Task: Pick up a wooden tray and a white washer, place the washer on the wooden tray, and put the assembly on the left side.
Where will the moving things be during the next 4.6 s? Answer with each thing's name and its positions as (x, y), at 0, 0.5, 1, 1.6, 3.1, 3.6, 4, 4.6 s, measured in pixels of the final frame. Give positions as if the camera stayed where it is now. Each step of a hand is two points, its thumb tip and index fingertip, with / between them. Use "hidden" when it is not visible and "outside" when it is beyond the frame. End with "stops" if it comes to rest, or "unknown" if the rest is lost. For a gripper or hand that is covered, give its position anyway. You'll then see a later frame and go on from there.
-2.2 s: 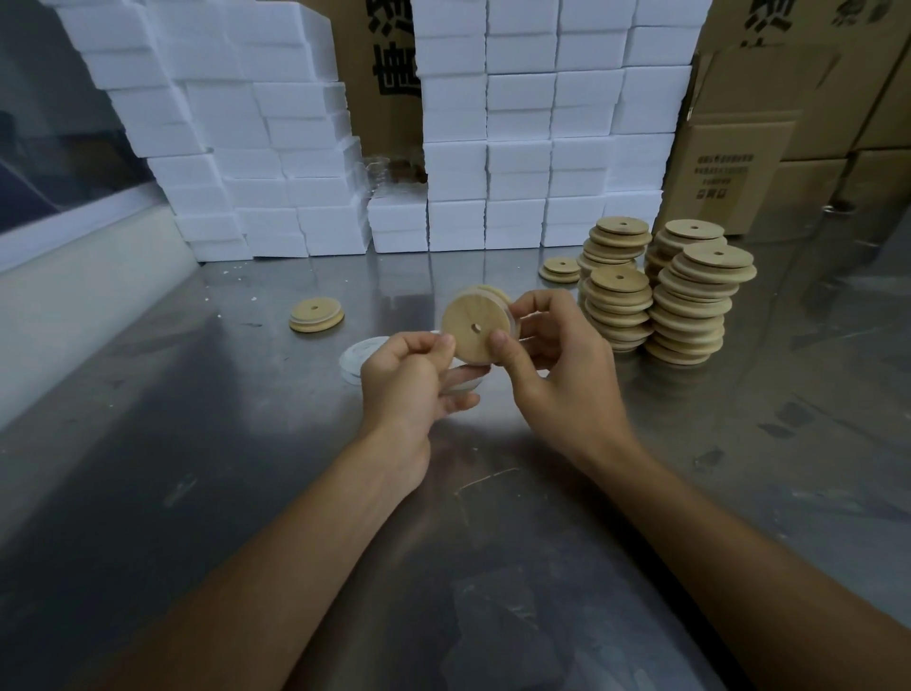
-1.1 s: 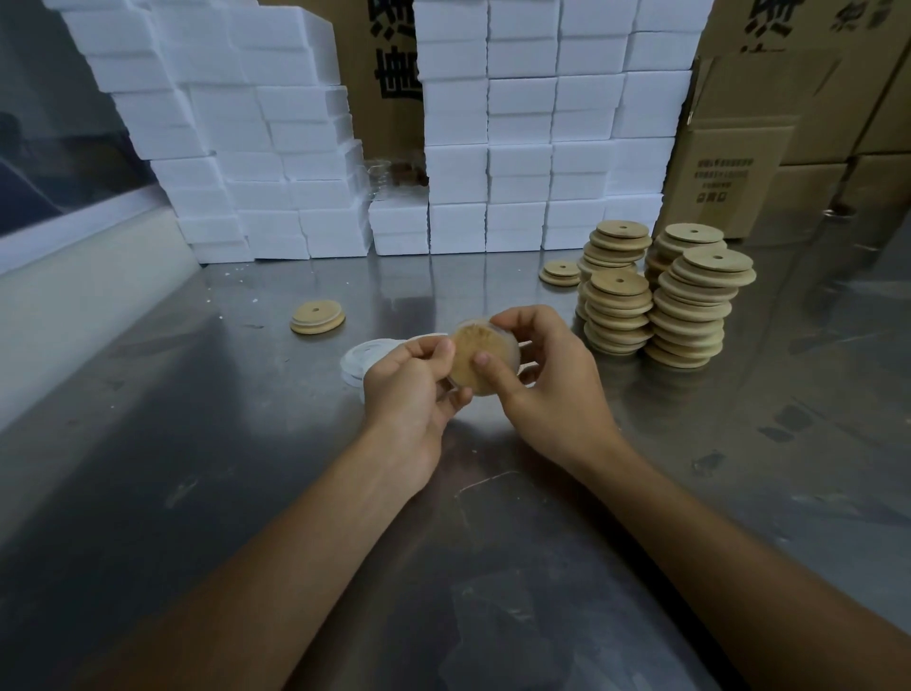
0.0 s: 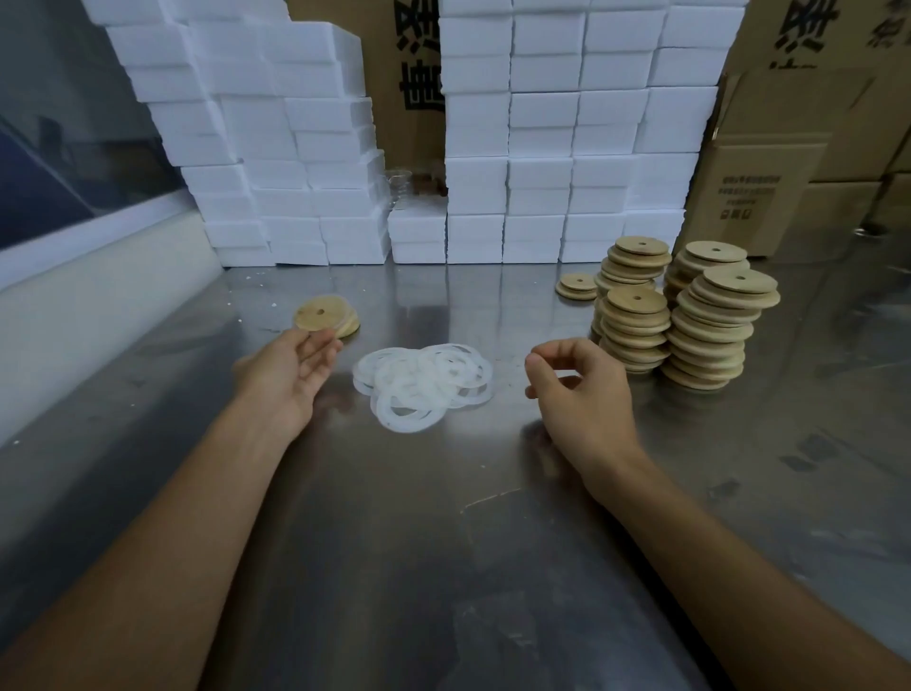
round wooden tray: (740, 282) (740, 282) (740, 282) (740, 282) (740, 262) (606, 286) (523, 345) (497, 382)
white ring washer: hidden hidden hidden hidden hidden hidden (426, 391) (501, 374)
left hand: (310, 329)/(317, 330) (320, 322)/(333, 317) (324, 324)/(327, 319) (340, 345)/(344, 347) (455, 393)/(448, 383) (447, 385)/(443, 365) (425, 370)/(427, 382) (469, 352)/(465, 359)
right hand: (534, 353)/(534, 353) (520, 360)/(519, 362) (522, 358)/(520, 360) (603, 324)/(612, 311) (733, 269)/(756, 266) (608, 301)/(619, 285) (532, 347)/(533, 339) (498, 349)/(496, 362)

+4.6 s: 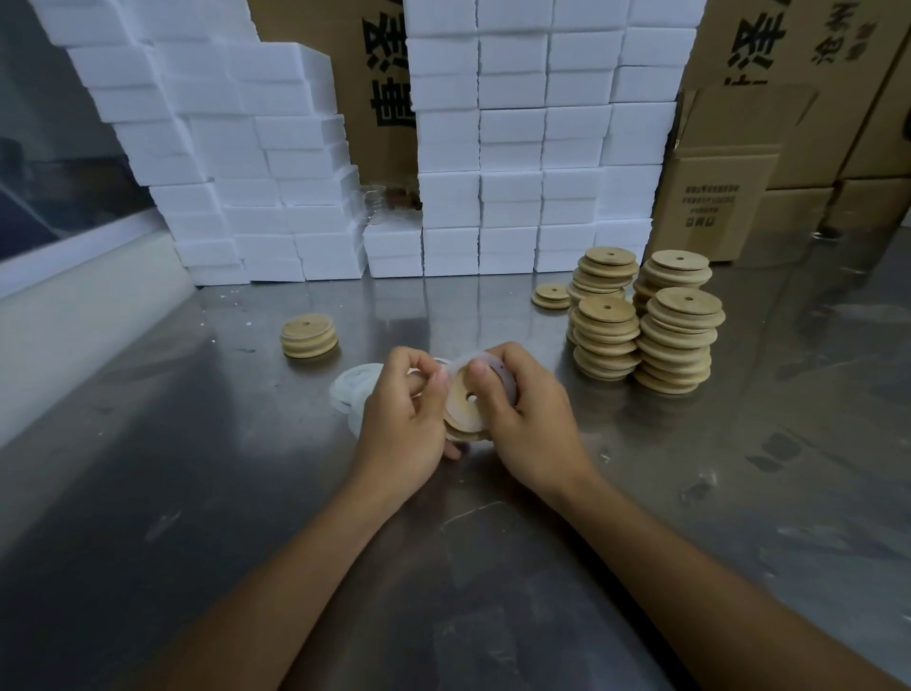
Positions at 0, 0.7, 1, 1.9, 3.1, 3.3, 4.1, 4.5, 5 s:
white ring washer: (477, 388) (468, 403) (463, 400) (462, 409) (465, 403) (458, 393) (467, 410) (475, 404) (472, 400)
left hand: (444, 367)/(440, 374) (442, 379)/(441, 388) (436, 375)/(437, 383) (460, 387)/(450, 368) (467, 380)/(468, 399) (459, 371)/(468, 389) (495, 404)/(484, 426) (501, 401)/(489, 409) (502, 402)/(497, 402)
right hand: (473, 363)/(471, 376) (481, 372)/(478, 371) (482, 374)/(477, 376) (483, 389)/(482, 387) (490, 369)/(488, 391) (488, 362)/(480, 385) (484, 372)/(485, 382) (499, 365)/(500, 375) (503, 366)/(493, 381)

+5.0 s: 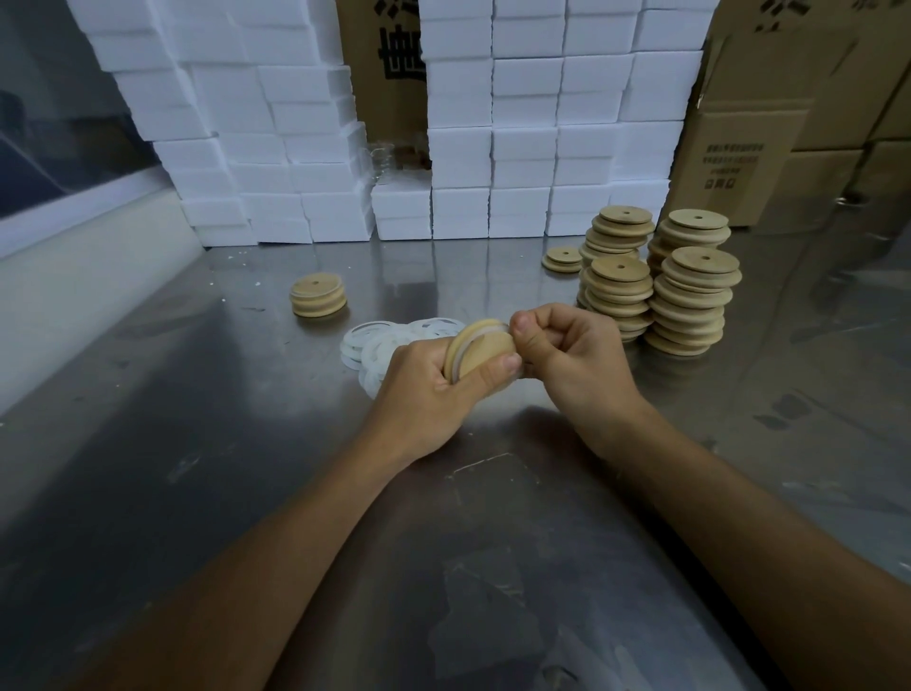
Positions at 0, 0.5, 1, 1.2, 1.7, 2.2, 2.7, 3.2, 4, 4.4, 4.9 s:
round wooden tray: (480, 355) (481, 366) (475, 358) (477, 359) (477, 367) (478, 365) (472, 359) (512, 333) (489, 324) (473, 306) (310, 265)
white ring washer: (483, 355) (481, 366) (475, 357) (479, 358) (478, 368) (479, 364) (471, 359) (512, 334) (490, 326) (475, 310) (310, 270)
left hand: (512, 355)/(507, 357) (514, 363)/(487, 389) (502, 348)/(493, 365) (506, 348)/(496, 364) (508, 365)/(487, 377) (508, 363)/(501, 365) (505, 347)/(500, 350) (478, 353)/(476, 366) (469, 337)/(463, 365) (436, 327)/(444, 347) (301, 294)/(309, 294)
right hand: (514, 321)/(504, 337) (497, 327)/(504, 344) (507, 321)/(502, 343) (510, 325)/(503, 351) (488, 334)/(497, 347) (499, 330)/(497, 349) (502, 334)/(498, 349) (543, 310)/(521, 330) (520, 316)/(521, 324) (537, 305)/(526, 326) (538, 308)/(528, 335)

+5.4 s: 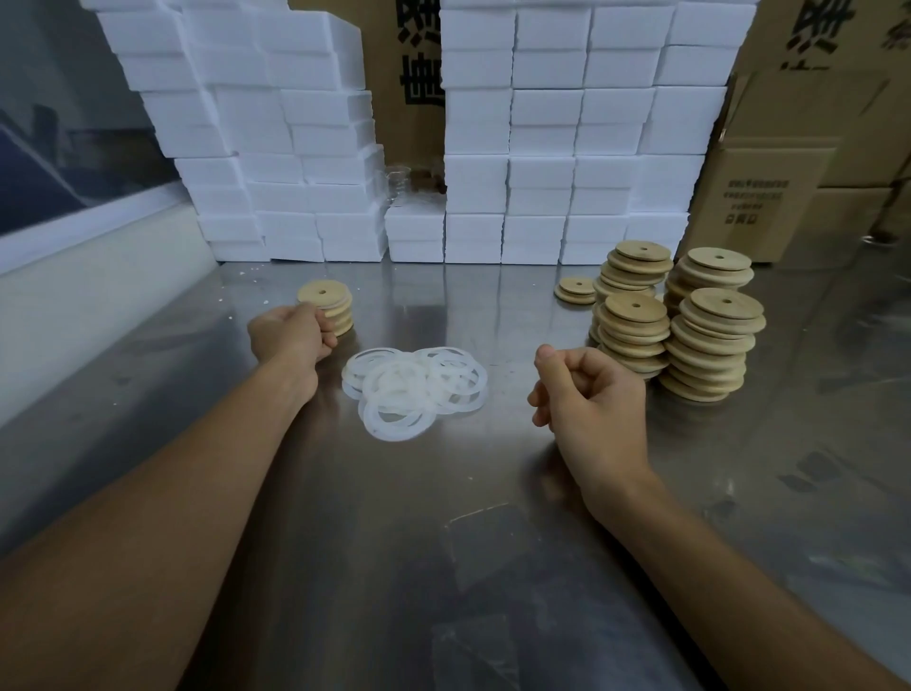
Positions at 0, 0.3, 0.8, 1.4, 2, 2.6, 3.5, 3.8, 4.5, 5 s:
round wooden tray: (725, 306) (725, 306) (725, 306) (725, 306) (722, 306) (713, 270) (536, 374) (536, 376) (535, 377) (511, 409)
white ring washer: hidden hidden hidden hidden hidden hidden hidden hidden (408, 395) (510, 406)
left hand: (309, 317)/(318, 316) (302, 315)/(318, 319) (320, 332)/(335, 346) (332, 344)/(343, 361) (351, 342)/(353, 372) (427, 388)/(413, 390) (421, 401)/(419, 406) (410, 403)/(423, 400) (425, 383)/(426, 393) (472, 368)/(476, 383)
right hand: (545, 347)/(535, 374) (545, 348)/(535, 373) (543, 346)/(535, 375) (534, 350)/(540, 371) (678, 341)/(732, 292) (686, 291)/(724, 263) (536, 368)/(542, 358) (538, 369)/(530, 363) (529, 369)/(526, 367) (495, 374)/(491, 392)

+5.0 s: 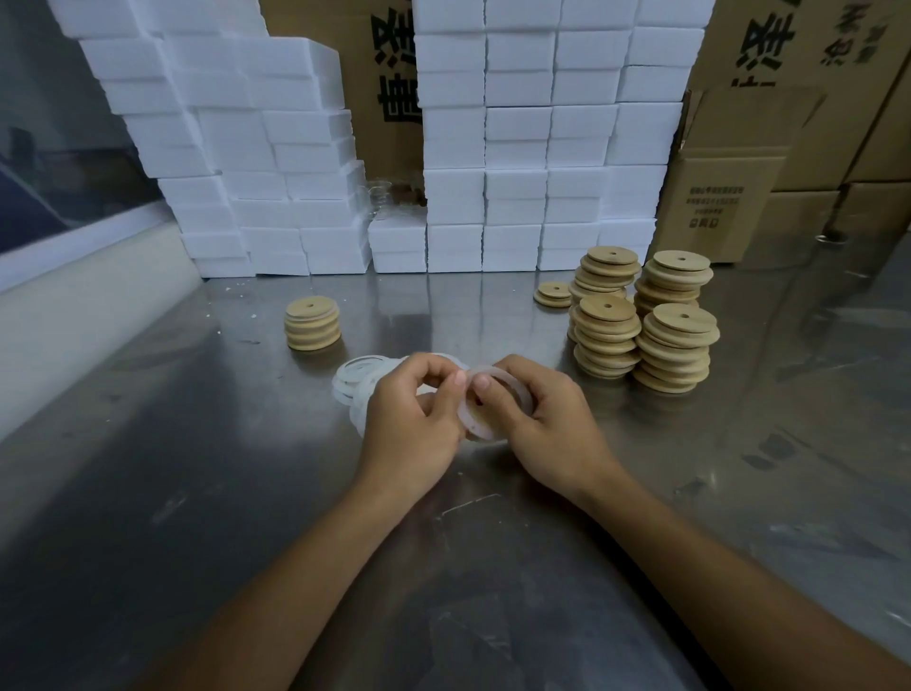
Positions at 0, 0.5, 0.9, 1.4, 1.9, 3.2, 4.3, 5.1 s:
round wooden tray: (495, 406) (487, 401) (486, 413) (477, 408) (472, 398) (474, 396) (457, 392) (470, 381)
white ring washer: (494, 403) (486, 391) (484, 406) (476, 403) (474, 405) (472, 400) (462, 398) (476, 387)
left hand: (457, 369)/(462, 383) (474, 381)/(479, 394) (461, 374)/(473, 401) (464, 375)/(467, 385) (448, 388)/(444, 394) (436, 389)/(442, 396) (477, 376)/(460, 397) (484, 362)/(471, 387)
right hand: (479, 373)/(476, 391) (489, 363)/(483, 382) (490, 371)/(484, 377) (492, 379)/(492, 377) (490, 393)/(489, 389) (498, 381)/(494, 379) (484, 362)/(474, 380) (498, 358)/(491, 366)

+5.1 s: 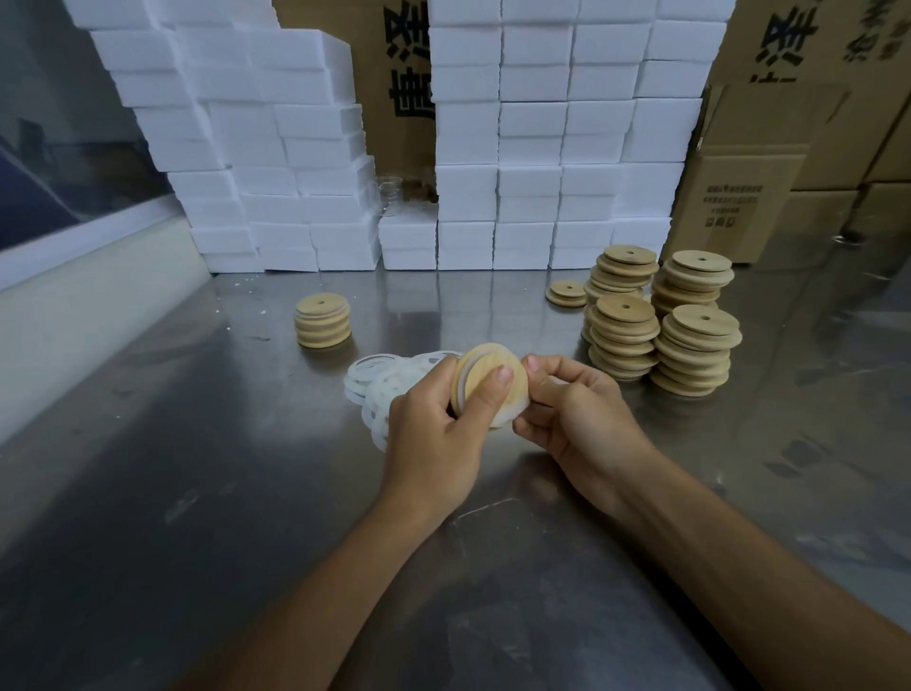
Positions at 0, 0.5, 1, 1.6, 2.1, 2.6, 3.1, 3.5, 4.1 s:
round wooden tray: (490, 383) (481, 384) (493, 411) (489, 398) (487, 396) (493, 408) (488, 405) (482, 396) (491, 410)
white ring washer: (492, 389) (485, 388) (494, 412) (493, 403) (493, 402) (497, 411) (495, 408) (483, 396) (491, 408)
left hand: (503, 364)/(488, 389) (496, 368)/(481, 390) (526, 415)/(523, 424) (514, 390)/(505, 421) (520, 388)/(514, 409) (517, 394)/(513, 411) (513, 386)/(504, 411) (508, 379)/(495, 415) (514, 394)/(507, 402)
right hand: (515, 359)/(508, 368) (515, 359)/(501, 382) (508, 370)/(506, 381) (515, 356)/(498, 386) (514, 368)/(505, 384) (513, 358)/(510, 386) (517, 366)/(506, 394) stops

